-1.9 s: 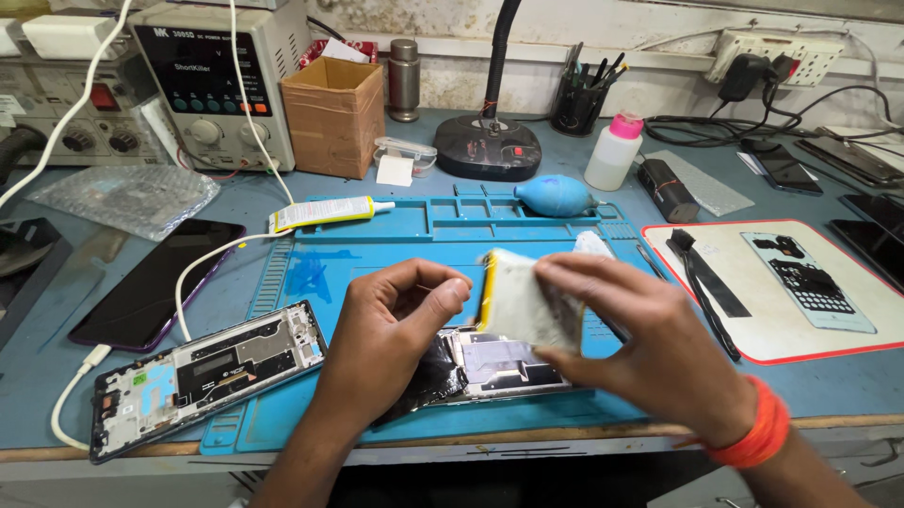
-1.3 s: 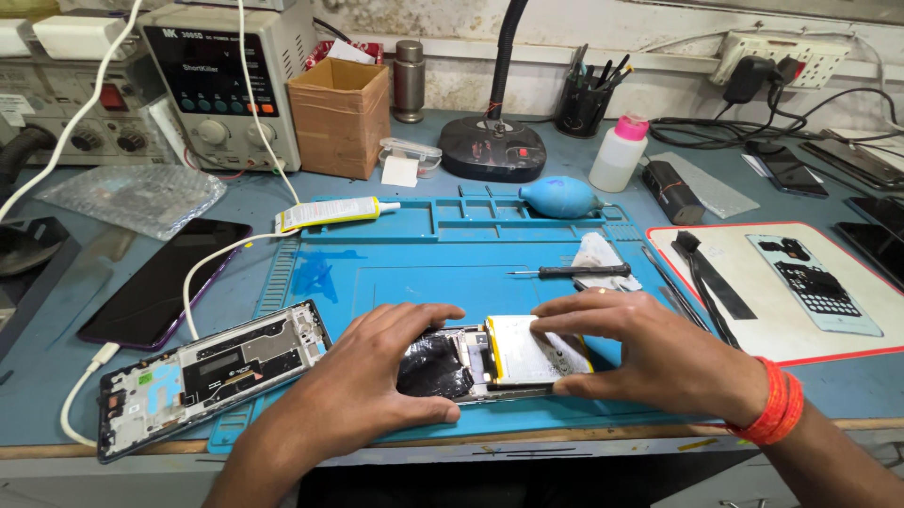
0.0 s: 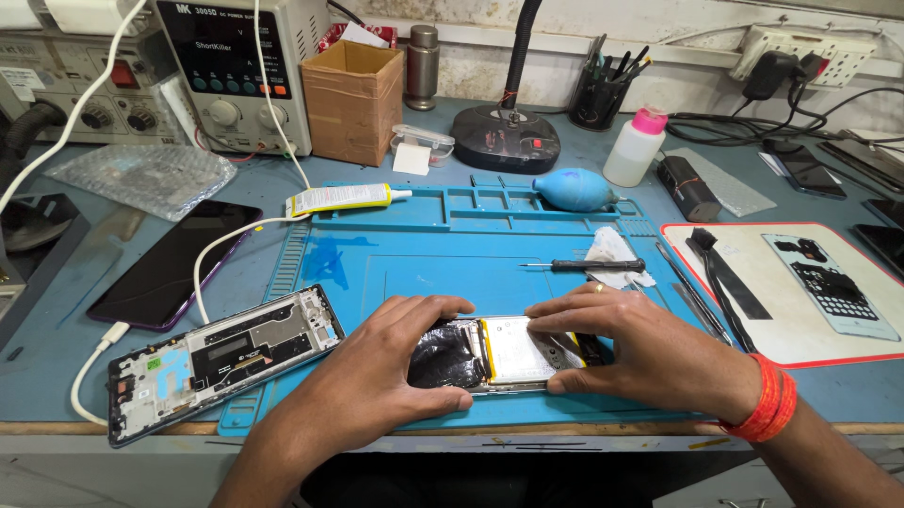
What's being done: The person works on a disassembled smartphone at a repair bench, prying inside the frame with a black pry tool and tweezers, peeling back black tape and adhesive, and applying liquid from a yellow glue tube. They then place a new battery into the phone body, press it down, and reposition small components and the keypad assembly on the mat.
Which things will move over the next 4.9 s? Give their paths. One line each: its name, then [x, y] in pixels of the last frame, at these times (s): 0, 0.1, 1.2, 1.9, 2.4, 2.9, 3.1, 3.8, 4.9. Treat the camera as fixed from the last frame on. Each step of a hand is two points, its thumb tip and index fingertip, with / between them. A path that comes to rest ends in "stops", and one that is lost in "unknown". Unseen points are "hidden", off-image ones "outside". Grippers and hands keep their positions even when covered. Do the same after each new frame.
silver battery with yellow edges: [533, 350] [532, 350] [532, 351] [521, 344] [515, 355] [529, 355] [529, 355] [530, 361] [522, 350]
left hand: [468, 409]/[467, 310] [467, 408]/[467, 310] [464, 406]/[466, 317] [452, 401]/[452, 275] stops
right hand: [554, 393]/[521, 322] [553, 395]/[520, 324] [512, 377]/[485, 335] [530, 389]/[480, 377] [541, 392]/[472, 383] [532, 355]/[477, 333] [532, 343]/[469, 328] [508, 344]/[477, 337] [533, 367]/[481, 362]

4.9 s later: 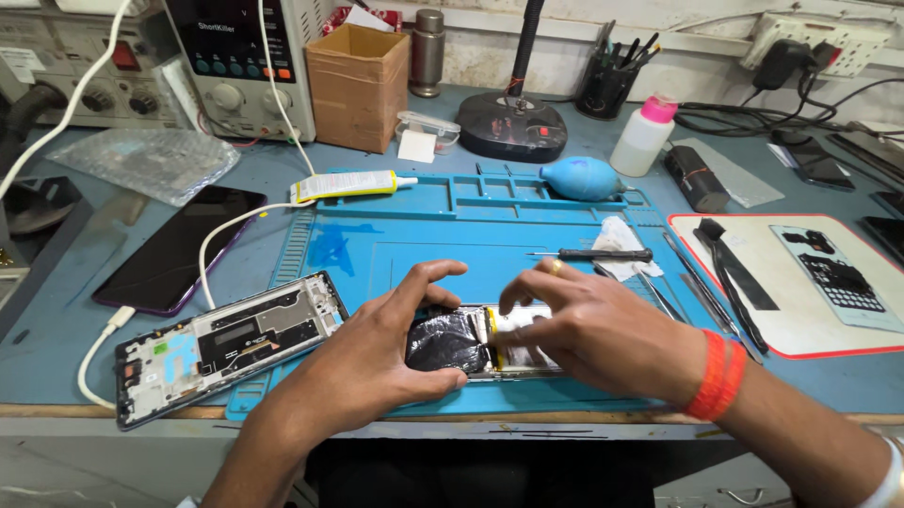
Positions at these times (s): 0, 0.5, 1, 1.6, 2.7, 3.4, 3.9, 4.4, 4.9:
silver battery with yellow edges: [528, 339] [530, 336] [530, 342] [536, 343] [528, 308] [481, 323] [475, 323] [469, 305] [449, 266]
open phone body with black foil flap: [489, 343] [490, 343] [497, 343] [495, 346] [513, 292] [475, 308] [470, 305] [468, 287] [461, 242]
light blue phone back cover carrying small parts: [832, 275] [832, 275] [832, 275] [832, 275] [832, 275] [832, 275] [821, 259] [830, 269] [784, 273]
left hand: [460, 384]/[462, 268] [462, 386]/[462, 271] [463, 386]/[463, 281] [419, 343]/[408, 271] [439, 339]/[443, 321] [482, 406]/[467, 352] [472, 404]/[449, 369] [464, 374]/[433, 361] [522, 325]/[496, 297]
right hand: [540, 356]/[488, 351] [550, 362]/[503, 354] [564, 390]/[542, 350] [561, 397]/[578, 271] [534, 364]/[546, 299] [537, 390]/[527, 342] [782, 273]/[848, 226] [806, 282]/[868, 240] [767, 303]/[813, 236]

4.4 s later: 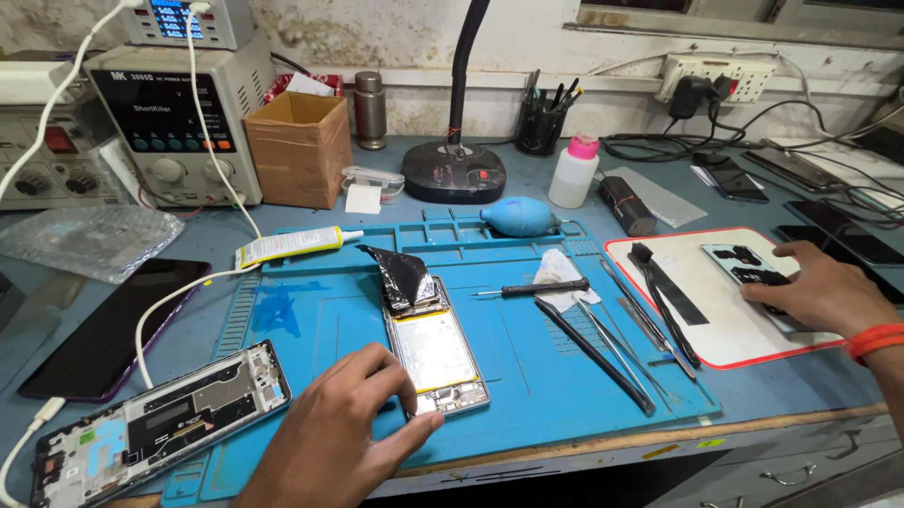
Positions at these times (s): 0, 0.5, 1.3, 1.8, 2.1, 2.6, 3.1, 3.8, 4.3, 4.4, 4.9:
open phone body with black foil flap: [428, 337] [412, 301] stops
light blue phone back cover carrying small parts: [756, 279] [706, 293] [530, 371] stops
black precision screwdriver: [538, 288] [538, 288] [549, 282] [563, 283] [550, 278] [602, 246] [651, 235] [635, 256] [641, 263] [645, 266] [700, 221]
crumpled white tissue: [561, 278] [561, 278] [561, 278] [568, 269] [563, 270] [596, 281] [650, 259] [634, 263] [641, 264] [637, 270] [630, 283]
long black pry tool: [595, 356] [595, 356] [588, 338] [584, 329] [625, 348] [686, 346] [669, 317] [681, 319] [698, 331] stops
metal tweezers: [619, 349] [619, 349] hidden hidden hidden [639, 365] [658, 362] [648, 342] stops
left hand: [432, 421]/[403, 412] [478, 370]/[452, 345] [507, 278]/[511, 272] [533, 282]/[532, 270] [529, 286]/[533, 274] [575, 261]/[581, 248] [632, 247]/[644, 234] [581, 293]/[614, 284] [594, 294]/[606, 301] [593, 283]/[604, 291] [607, 267]/[624, 268]
right hand: [739, 293]/[784, 250] [701, 319]/[731, 254] [515, 349]/[541, 306] [572, 336]/[572, 301] [579, 336]/[583, 298] [606, 319]/[615, 290] [617, 330]/[625, 301] [663, 310]/[656, 294] [638, 300]/[650, 293] [634, 313]/[651, 313] [709, 213]/[712, 208]

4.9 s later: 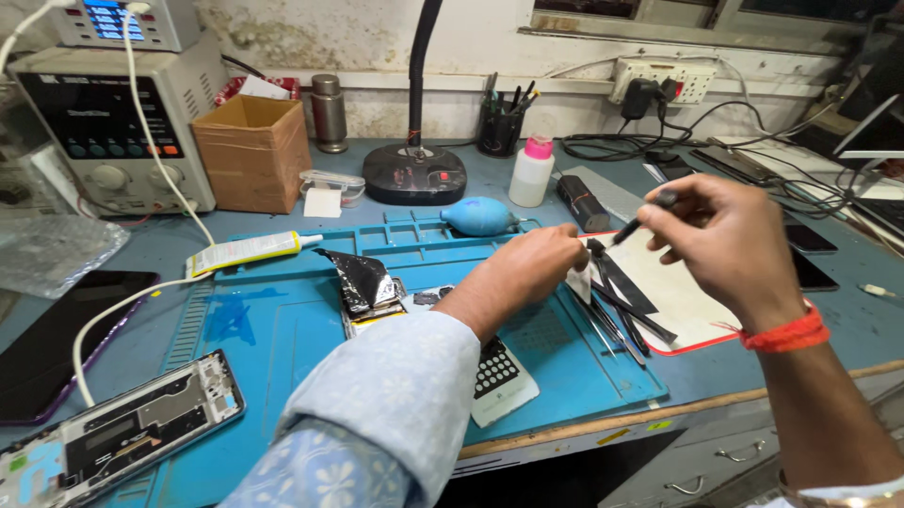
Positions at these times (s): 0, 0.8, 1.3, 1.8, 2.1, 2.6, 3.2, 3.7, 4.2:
black precision screwdriver: [638, 220] [551, 237] [546, 254] [482, 268] [457, 276] [477, 297] [450, 319] [451, 321] [477, 304]
small black phone component: hidden [430, 300] [430, 300] [449, 290] [434, 293] [424, 336] [400, 360] [400, 354] [408, 331]
left hand: [563, 265]/[578, 265] [452, 428]/[448, 347] [480, 429]/[470, 311] [455, 392]/[444, 283] [412, 421]/[401, 320] [402, 377]/[398, 320] [405, 367]/[408, 337] [399, 358]/[395, 320] [393, 346]/[405, 337]
right hand: [645, 213]/[649, 208] [528, 239]/[527, 225] [525, 256]/[520, 239] [460, 287]/[469, 266] [449, 301]/[455, 278] [453, 332]/[448, 329] [429, 367]/[419, 344] [421, 368]/[419, 352] [431, 324]/[430, 323]

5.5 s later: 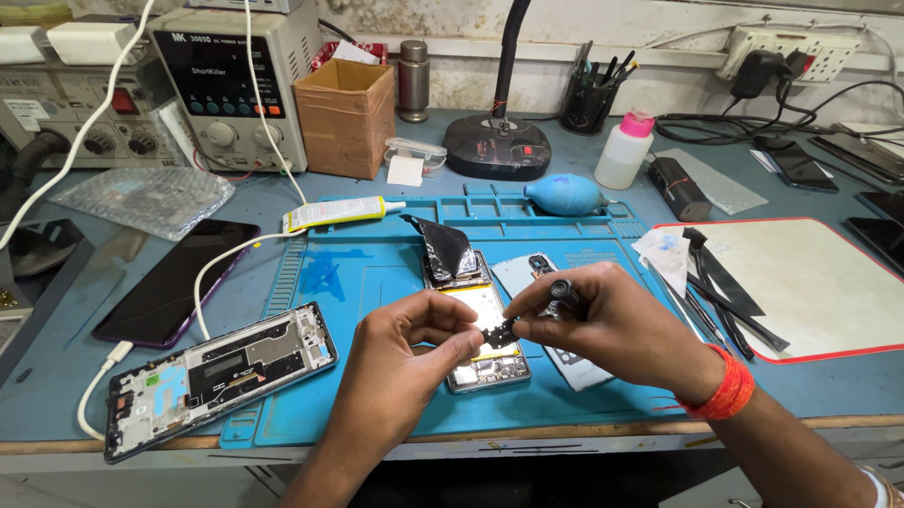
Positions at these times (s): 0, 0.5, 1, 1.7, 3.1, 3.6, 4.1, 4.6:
black precision screwdriver: [568, 295] [550, 295] [568, 285] [560, 306] [545, 324] [542, 322] [548, 313] [564, 294]
small black phone component: [499, 334] [501, 343] [486, 318] [494, 325] [493, 360] [494, 360] [496, 350] [489, 322]
left hand: [480, 337]/[476, 324] [498, 360]/[514, 336] [479, 327]/[478, 314] [470, 321]/[479, 317] [469, 362]/[475, 346] [474, 358]/[474, 352] [485, 372]/[486, 345] [491, 341]/[485, 321]
right hand: [526, 329]/[515, 320] [507, 332]/[503, 329] [517, 316]/[505, 314] [516, 334]/[517, 324] [514, 356]/[506, 343] [513, 351]/[509, 339] [510, 347]/[511, 344] [507, 318]/[492, 321]

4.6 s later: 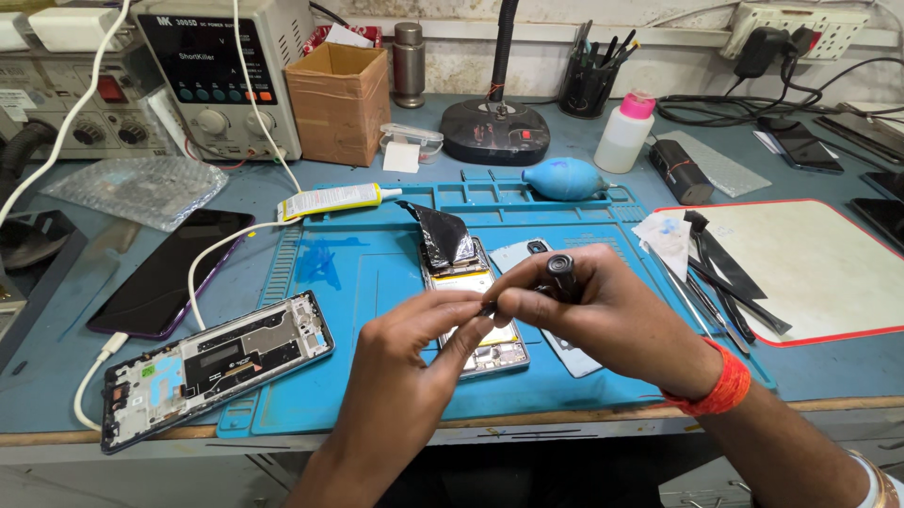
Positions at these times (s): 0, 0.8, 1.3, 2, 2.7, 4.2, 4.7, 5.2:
black precision screwdriver: [564, 278] [585, 238] [592, 251] [602, 270] stops
small black phone component: [487, 308] [476, 323] [495, 326] [478, 319] [495, 326] [498, 354] stops
left hand: [489, 326]/[484, 306] [472, 322]/[462, 307] [474, 326]/[478, 316] [471, 323]/[470, 294] [475, 331]/[460, 249] [481, 378]/[482, 350] [485, 380]/[485, 356] [485, 383]/[487, 361]
right hand: [505, 303]/[491, 306] [564, 248]/[561, 218] [527, 296]/[512, 281] [524, 307]/[513, 286] [513, 328]/[502, 311] [517, 343]/[515, 339] [512, 346]/[511, 339] [516, 359]/[511, 346]

